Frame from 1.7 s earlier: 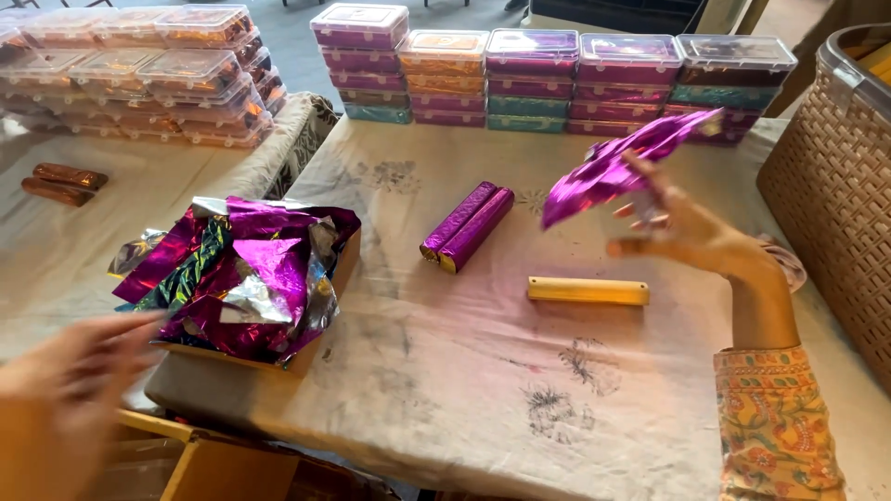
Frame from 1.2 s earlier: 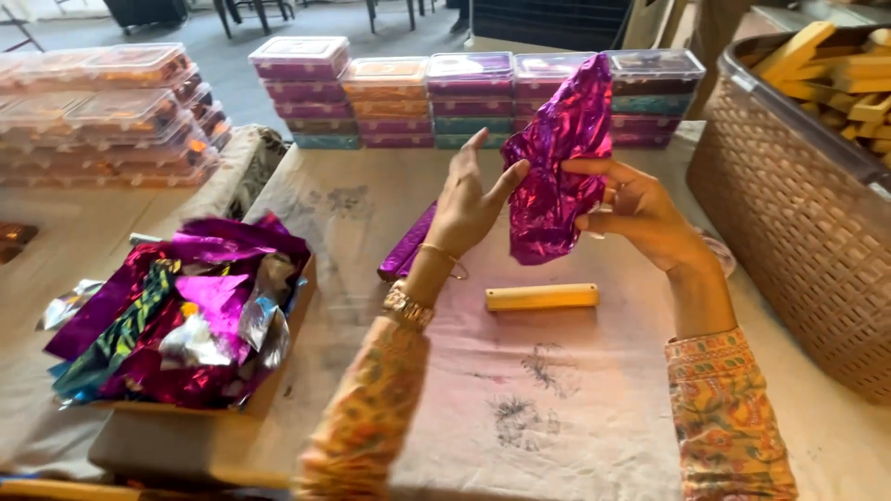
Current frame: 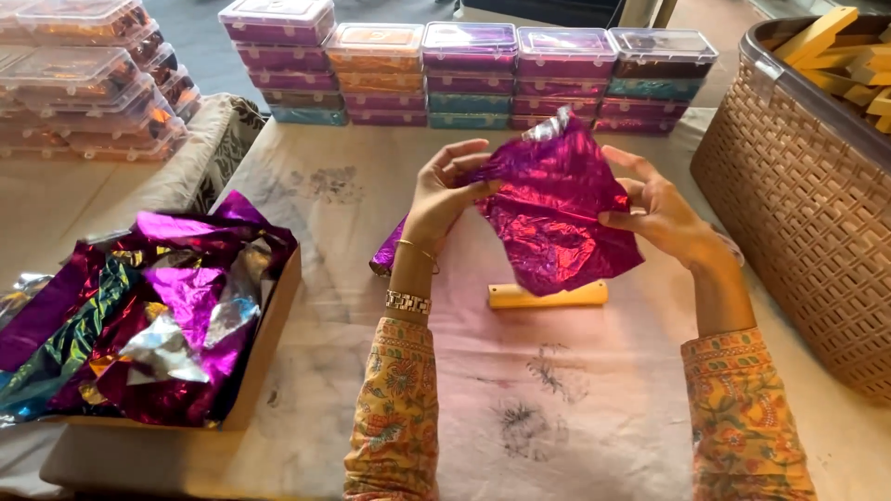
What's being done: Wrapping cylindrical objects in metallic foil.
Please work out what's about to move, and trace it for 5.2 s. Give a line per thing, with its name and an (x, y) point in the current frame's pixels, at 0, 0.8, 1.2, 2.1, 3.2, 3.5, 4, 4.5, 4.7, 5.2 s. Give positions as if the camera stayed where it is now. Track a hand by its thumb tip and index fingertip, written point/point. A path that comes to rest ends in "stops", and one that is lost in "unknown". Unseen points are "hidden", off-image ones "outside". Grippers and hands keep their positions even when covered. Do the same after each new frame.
magenta and silver foil sheet: (554, 209) (569, 257) (598, 270) (604, 263) (480, 278) (493, 277) (520, 276) (532, 283) stops
yellow wooden cylinder: (547, 295) (547, 295) (547, 295) (547, 295) (544, 300) (543, 297) (613, 274) (579, 237) (578, 235) (583, 256)
left hand: (491, 181)/(482, 143) (551, 198)/(544, 196) (571, 220)/(581, 227) (582, 226)/(606, 232) (491, 219)/(502, 210) (508, 215)/(517, 204) (535, 218)/(542, 204) (530, 214)/(530, 189) (517, 211)/(515, 183) (522, 221)/(515, 188)
right hand: (601, 223)/(601, 153) (609, 201)/(598, 186) (608, 208)/(613, 196) (593, 216)/(588, 207) (562, 324)/(543, 283) (553, 313)/(539, 286) (599, 286)/(600, 265) (584, 244)/(565, 220) (585, 239)/(562, 217) (582, 257)/(571, 252)

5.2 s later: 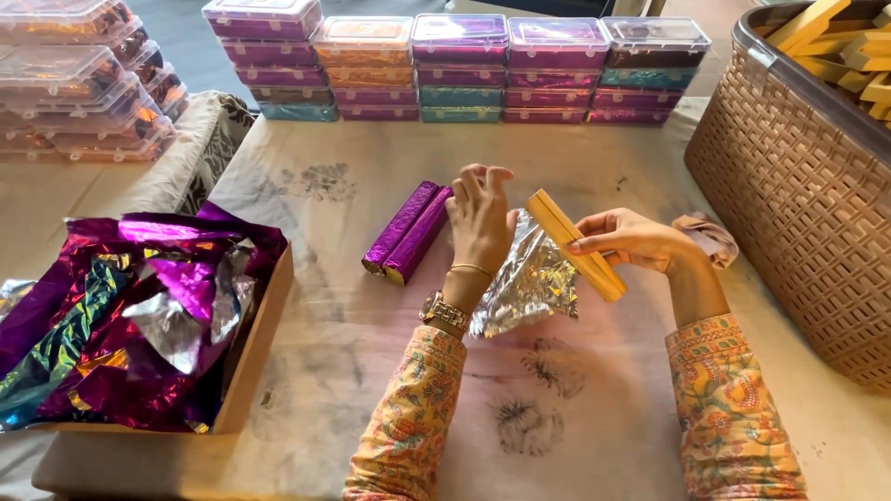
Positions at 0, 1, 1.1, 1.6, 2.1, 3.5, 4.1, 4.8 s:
magenta and silver foil sheet: (526, 278) (536, 252) (535, 250) (539, 251) (536, 253) (535, 249) (533, 245) (527, 253)
yellow wooden cylinder: (575, 245) (591, 267) (592, 266) (554, 280) (536, 288) (535, 277) (537, 277) (538, 286)
left hand: (514, 211)/(506, 178) (525, 303)/(514, 250) (508, 299)/(501, 249) (508, 308)/(493, 227) (509, 303)/(515, 258) (505, 285)/(507, 261) (503, 289)/(510, 267) (502, 300)/(504, 277)
right hand: (575, 246)/(564, 242) (589, 281)/(589, 259) (588, 282)/(589, 257) (558, 296)/(551, 270) (540, 305)/(534, 279) (556, 297)/(547, 265) (548, 293)/(544, 264) (577, 280)/(565, 270)

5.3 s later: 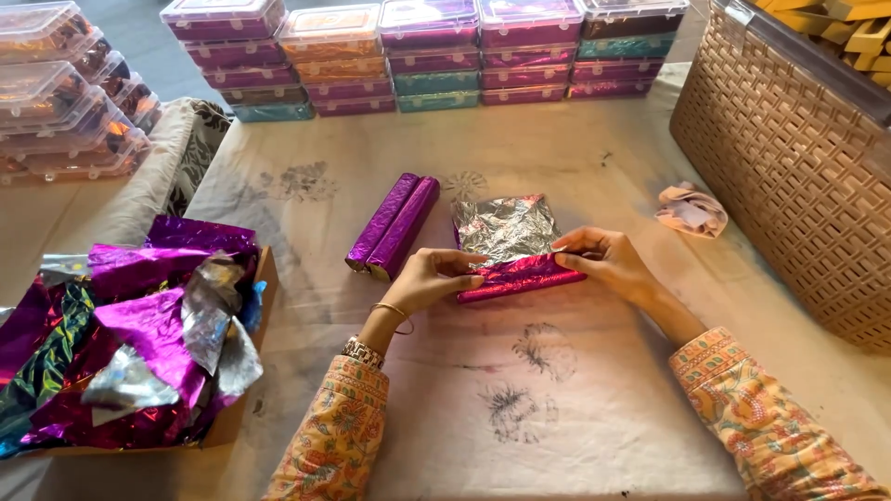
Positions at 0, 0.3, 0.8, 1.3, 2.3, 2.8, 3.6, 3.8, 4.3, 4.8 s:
left hand: (479, 281)/(479, 265) (476, 271)/(477, 250) (505, 290)/(500, 269) (502, 280)/(490, 258) (488, 302)/(483, 268) (485, 293)/(463, 265) (493, 290)/(489, 251) (490, 287)/(479, 247) (485, 280)/(474, 262) (485, 275)/(466, 272)
right hand: (561, 259)/(556, 249) (560, 260)/(561, 249) (557, 257)/(560, 243) (549, 289)/(538, 256) (556, 287)/(550, 262) (554, 279)/(551, 254) (561, 284)/(552, 253) (558, 282)/(556, 245) (561, 286)/(558, 253) (559, 278)/(563, 251)

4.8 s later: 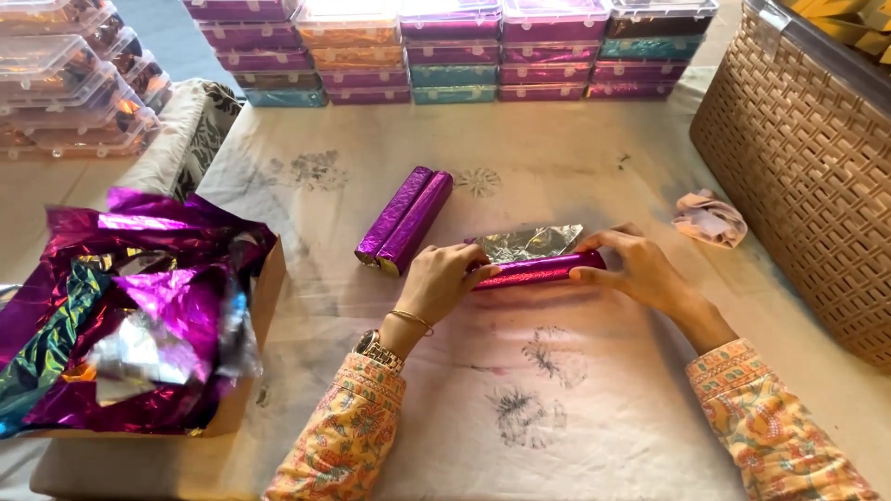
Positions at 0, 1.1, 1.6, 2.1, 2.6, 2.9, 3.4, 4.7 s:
magenta and silver foil sheet: (533, 259) (537, 267) (538, 269) (536, 270) (541, 272) (542, 273) (477, 225) (445, 219)
yellow wooden cylinder: (537, 270) (537, 272) (538, 269) (536, 270) (541, 272) (542, 273) (477, 225) (445, 219)
left hand: (501, 269)/(481, 265) (500, 274)/(477, 267) (501, 269)/(480, 262) (502, 271)/(493, 252) (503, 267)/(492, 266) (522, 288)/(506, 257) (469, 253)/(459, 233) (510, 270)/(504, 254)
right hand: (575, 276)/(580, 249) (581, 251)/(578, 233) (576, 250)/(571, 219) (573, 252)/(569, 229) (571, 273)/(570, 254) (572, 273)/(570, 253) (573, 261)/(569, 234) (625, 236)/(627, 211)

